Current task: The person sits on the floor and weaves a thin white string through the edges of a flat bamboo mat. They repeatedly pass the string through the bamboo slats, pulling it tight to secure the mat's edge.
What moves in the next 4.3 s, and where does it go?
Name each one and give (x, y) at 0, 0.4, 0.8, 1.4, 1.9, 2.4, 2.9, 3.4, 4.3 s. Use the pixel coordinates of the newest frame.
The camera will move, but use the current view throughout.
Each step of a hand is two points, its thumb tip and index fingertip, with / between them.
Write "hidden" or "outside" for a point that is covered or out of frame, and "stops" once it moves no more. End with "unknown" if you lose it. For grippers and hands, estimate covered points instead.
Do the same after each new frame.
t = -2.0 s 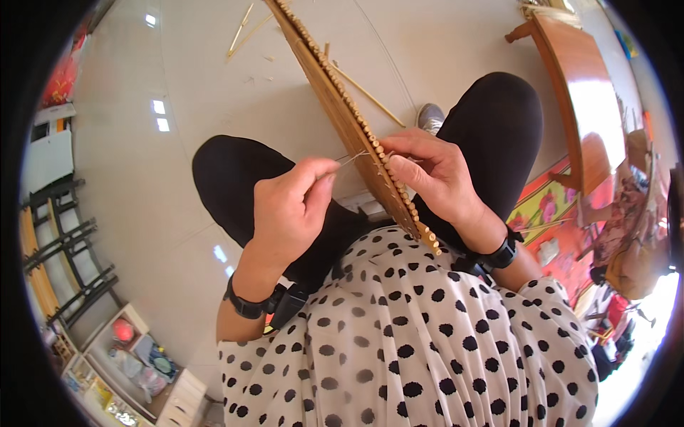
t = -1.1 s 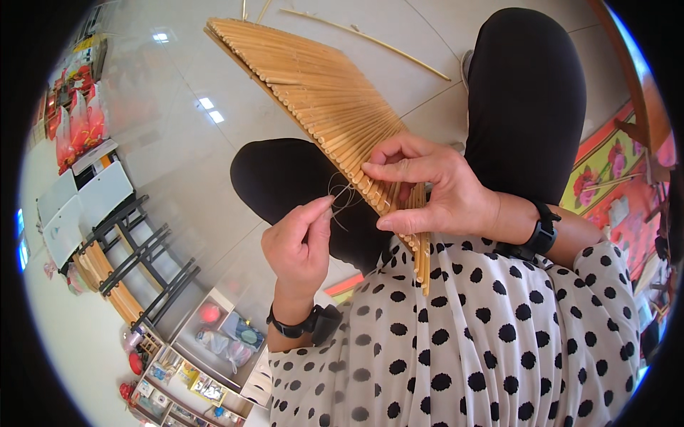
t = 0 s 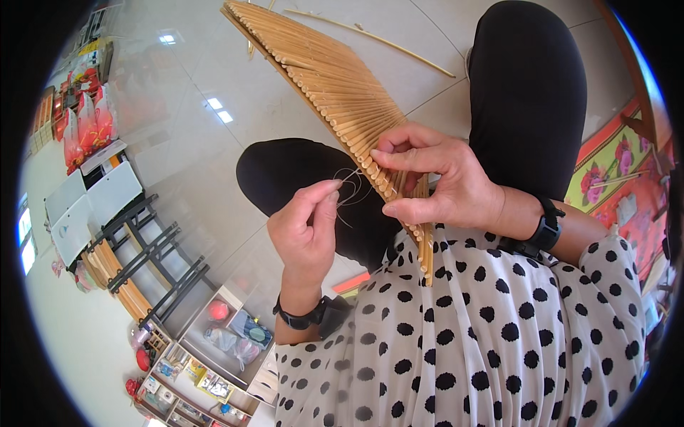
flat bamboo slat mat: (340, 101) (340, 101) (336, 101) (324, 122) (319, 123) (323, 124) (325, 119) (359, 100) (364, 90)
thin white string with needle: (349, 185) (350, 185) (357, 183) (344, 210) (340, 211) (341, 211) (351, 189) (373, 138) (385, 119)
left hand: (329, 192)/(332, 182) (330, 191)/(335, 180) (335, 193)/(340, 181) (323, 216)/(325, 207) (320, 218)/(321, 210) (321, 217)/(323, 208) (330, 199)/(330, 191) (356, 159)/(359, 151) (368, 146)/(369, 140)
right hand: (389, 215)/(370, 161) (392, 211)/(372, 160) (398, 197)/(378, 154) (377, 220)/(361, 175) (375, 230)/(356, 179) (379, 229)/(358, 179) (381, 199)/(368, 154) (409, 135)/(409, 115) (415, 121)/(415, 103)

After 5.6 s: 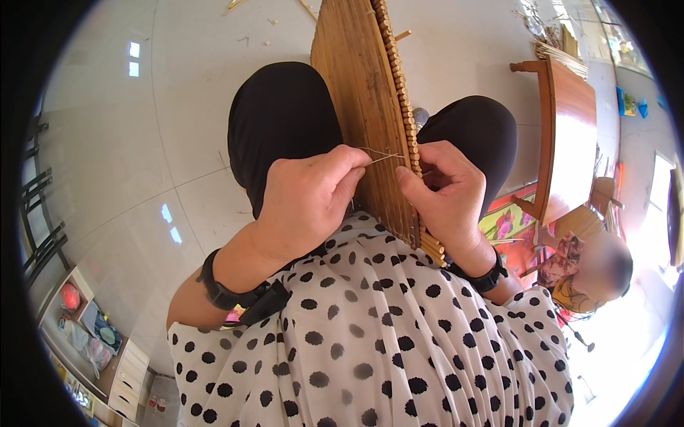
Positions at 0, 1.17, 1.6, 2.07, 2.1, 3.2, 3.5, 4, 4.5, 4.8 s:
flat bamboo slat mat: (369, 112) (352, 124) (325, 117) (321, 113) (319, 113) (359, 86) (390, 43) (449, 49) (403, 86) (384, 75)
thin white string with needle: (383, 156) (362, 186) (300, 207) (293, 218) (294, 218) (323, 168) (425, 39) (438, 34) (451, 30) (436, 174)
left hand: (355, 170)/(361, 163) (350, 174)/(350, 171) (288, 198)/(281, 196) (278, 210)/(276, 202) (278, 209)/(276, 202) (306, 60)/(303, 50) (341, 40)/(313, 35) (395, 108)/(378, 98) (399, 163)/(398, 113) (427, 197)/(421, 138)
right hand: (402, 173)/(405, 155) (375, 208)/(377, 167) (331, 246)/(330, 178) (330, 253)/(327, 182) (331, 252)/(327, 183) (571, 155)/(570, 134) (458, 141)/(449, 130) (432, 62)/(437, 56) (446, 58)/(452, 59) (450, 60)/(452, 69)

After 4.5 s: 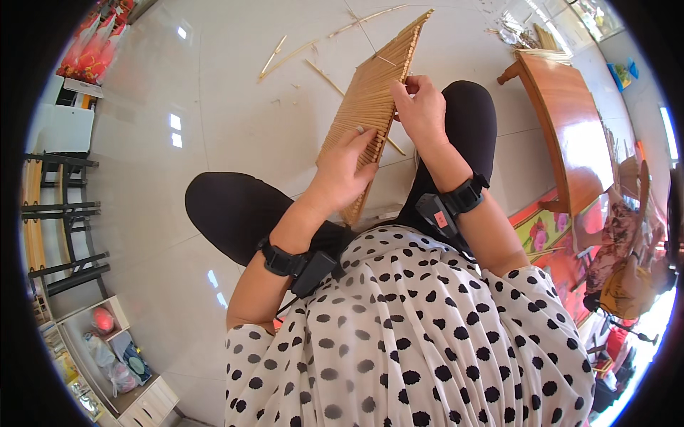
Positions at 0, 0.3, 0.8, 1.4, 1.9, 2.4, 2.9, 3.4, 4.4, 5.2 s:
flat bamboo slat mat: (369, 112) (349, 106) (356, 113) (350, 106) (356, 107) (360, 120) (351, 103) (344, 95) (344, 108) (343, 102)
thin white string with needle: (387, 62) (408, 170) (372, 91) (383, 82) (355, 90) (291, 135) (279, 138) (281, 128) (267, 139) (269, 137)
left hand: (377, 169)/(370, 133) (407, 193)/(387, 143) (376, 98)/(371, 84) (380, 87)/(376, 80) (323, 93)/(333, 89) (141, 178)/(136, 168) (379, 103)/(374, 106) (329, 86)/(341, 93) (346, 115)/(346, 101) (350, 113)/(356, 100)
right hand: (392, 83)/(404, 84) (388, 82)/(400, 90) (395, 97)/(407, 102) (390, 89)/(401, 100) (391, 85)/(402, 102) (402, 87)/(411, 101) (387, 93)/(398, 106) (373, 99)/(382, 103) (378, 101)/(387, 102) (378, 102)/(386, 101)

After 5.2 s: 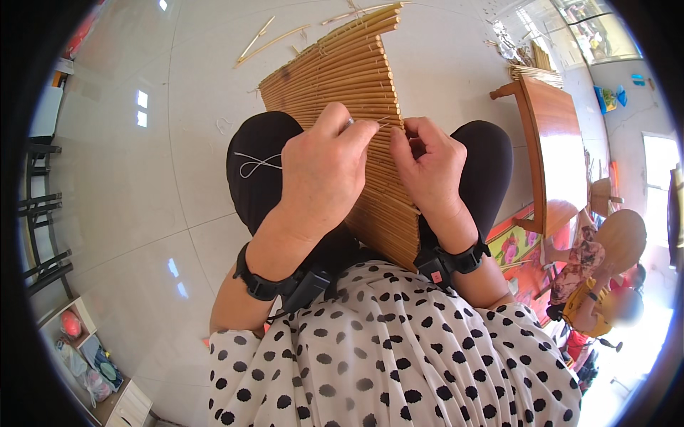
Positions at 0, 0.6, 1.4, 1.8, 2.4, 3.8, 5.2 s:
flat bamboo slat mat: (351, 123) (332, 132) (274, 158) (271, 155) (269, 147) (285, 143) (284, 140)
thin white string with needle: (259, 163) (240, 164) (236, 208) (245, 194) (270, 181) (263, 181) (258, 205)
left hand: (361, 142)/(372, 130) (330, 147)/(339, 137) (262, 236)/(268, 219) (269, 221)/(286, 196) (272, 214)/(292, 183) (275, 199)/(280, 190) (191, 150)/(159, 99)
right hand: (392, 130)/(402, 130) (354, 154)/(367, 146) (314, 223)/(318, 194) (321, 211)/(324, 183) (325, 203)/(329, 176) (327, 205)/(334, 180) (327, 185)/(327, 167)

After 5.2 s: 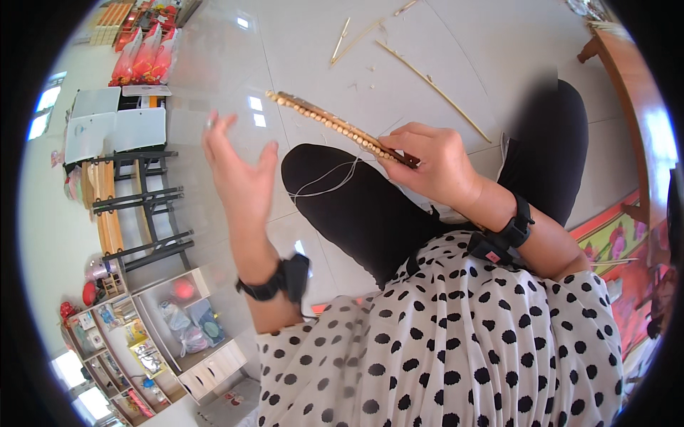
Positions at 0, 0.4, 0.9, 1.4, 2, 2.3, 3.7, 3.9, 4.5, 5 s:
flat bamboo slat mat: (344, 128) (383, 147) (430, 84) (465, 99) (457, 100) (459, 115) (456, 122) (454, 123) (450, 134) (440, 124)
thin white string with needle: (329, 179) (342, 165) (479, 43) (477, 86) (481, 120) (456, 106) (438, 116) (444, 112) (433, 125) (452, 131)
left hand: (278, 144)/(245, 115) (321, 99)/(319, 73) (441, 123)/(436, 115) (488, 184)/(480, 165) (479, 122)/(478, 123) (431, 93)/(432, 96) (405, 101)/(417, 102) (417, 89)/(429, 92) (419, 86)/(423, 91) (431, 143)/(434, 134)
right hand: (387, 160)/(384, 145) (412, 123)/(408, 108) (484, 64)/(470, 87) (489, 120)/(503, 133) (483, 139)/(500, 154) (480, 137)/(497, 151) (479, 148)/(498, 163) (473, 150)/(495, 163) (470, 156)/(493, 167) (475, 155)/(492, 158)

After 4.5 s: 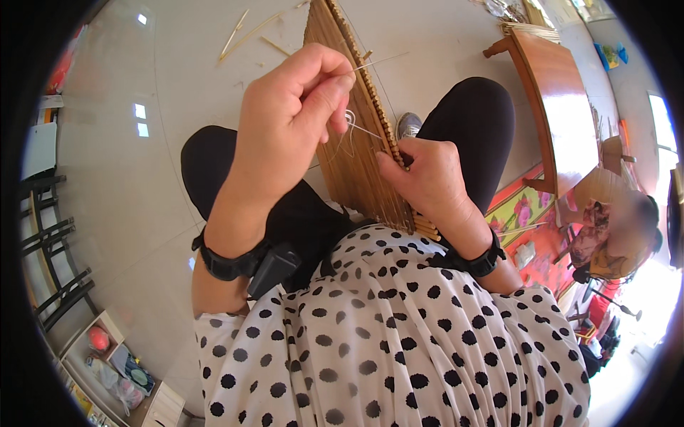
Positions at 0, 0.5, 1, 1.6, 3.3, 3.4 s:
flat bamboo slat mat: (361, 133) (349, 122) (351, 121) (348, 120) (338, 119) (337, 119)
thin white string with needle: (356, 126) (369, 131) (375, 143) (372, 144) (360, 145) (360, 145)
left hand: (343, 79)/(347, 85) (343, 146)/(348, 135) (343, 160)/(355, 148) (342, 161)/(355, 148) (328, 157)/(339, 148) (330, 156)/(339, 147)
right hand: (384, 156)/(410, 167) (389, 155)/(408, 156) (394, 157)/(404, 152) (388, 160)/(407, 160) (381, 166)/(396, 160) (380, 166)/(395, 160)

